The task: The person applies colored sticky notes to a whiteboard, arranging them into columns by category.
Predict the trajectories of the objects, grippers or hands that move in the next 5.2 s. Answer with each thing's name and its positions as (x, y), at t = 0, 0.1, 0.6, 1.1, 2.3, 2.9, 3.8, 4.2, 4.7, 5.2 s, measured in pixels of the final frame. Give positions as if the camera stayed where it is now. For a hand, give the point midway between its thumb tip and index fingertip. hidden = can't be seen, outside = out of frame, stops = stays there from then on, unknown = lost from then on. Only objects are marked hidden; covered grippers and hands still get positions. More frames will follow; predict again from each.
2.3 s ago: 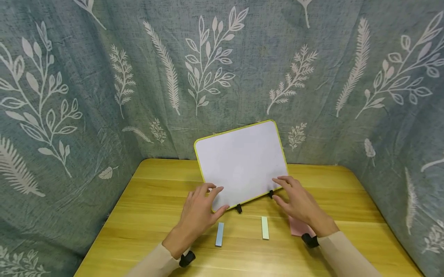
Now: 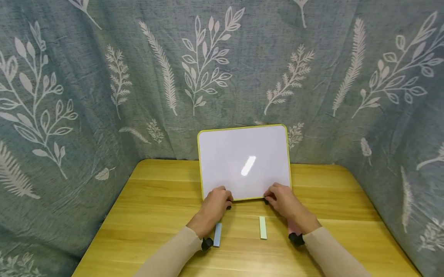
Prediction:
left hand: (237, 200) (237, 200) (234, 198) (234, 199) (229, 208) (227, 226) stops
right hand: (269, 195) (269, 196) (267, 199) (267, 199) (266, 198) (259, 203) (240, 219) (231, 224) stops

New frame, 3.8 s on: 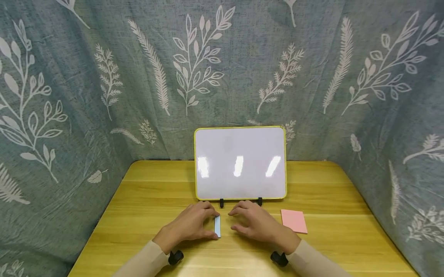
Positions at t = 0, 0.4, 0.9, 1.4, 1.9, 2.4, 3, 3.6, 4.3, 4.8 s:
right hand: (235, 218) (226, 223) (225, 224) (225, 224) (223, 225) (222, 224) stops

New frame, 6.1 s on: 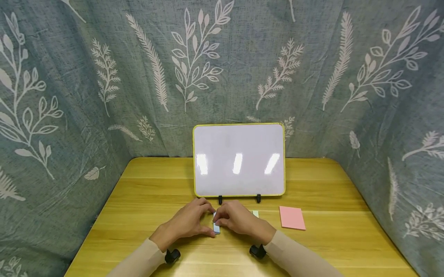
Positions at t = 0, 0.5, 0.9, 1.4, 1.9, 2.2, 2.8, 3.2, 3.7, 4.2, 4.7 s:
single blue sticky note strip: hidden hidden (217, 226) (216, 221) (216, 219) (216, 219) (216, 216) (217, 215) (217, 212) (219, 209) (220, 206)
right hand: (220, 220) (220, 224) (221, 224) (222, 223) (223, 221) (223, 220) (222, 214) (222, 210) (224, 204) (225, 200) (227, 196)

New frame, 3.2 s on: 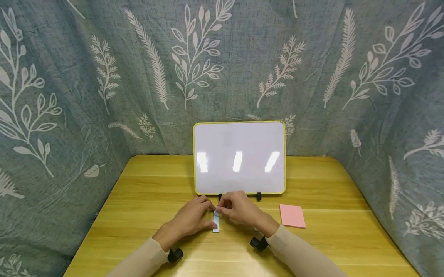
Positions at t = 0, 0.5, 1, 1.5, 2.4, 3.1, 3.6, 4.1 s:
single blue sticky note strip: (217, 212) (218, 210) (219, 207) (220, 204) (225, 184) (224, 175) (223, 168) (218, 168)
left hand: (221, 215) (221, 215) (221, 215) (221, 215) (223, 214) (229, 177) (228, 169) (223, 165)
right hand: (223, 208) (224, 201) (226, 198) (228, 194) (232, 181) (232, 174) (231, 174) (226, 174)

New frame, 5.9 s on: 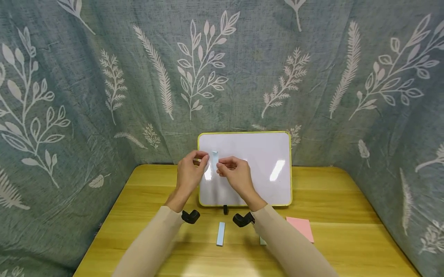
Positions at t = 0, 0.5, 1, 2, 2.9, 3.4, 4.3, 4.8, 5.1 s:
single blue sticky note strip: (214, 160) (213, 153) stops
left hand: (214, 154) (209, 141) (212, 137) (216, 136) (218, 136) (218, 136) (217, 135) stops
right hand: (222, 162) (221, 156) (219, 153) (219, 152) (219, 153) (219, 153) (222, 154) stops

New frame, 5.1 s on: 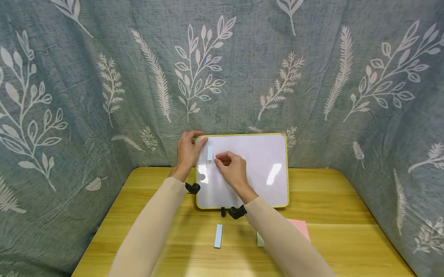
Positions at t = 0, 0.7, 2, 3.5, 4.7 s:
left hand: (211, 136) (210, 142) (221, 192) (225, 232) (226, 232)
right hand: (221, 157) (223, 165) (229, 188) (228, 218) (224, 232)

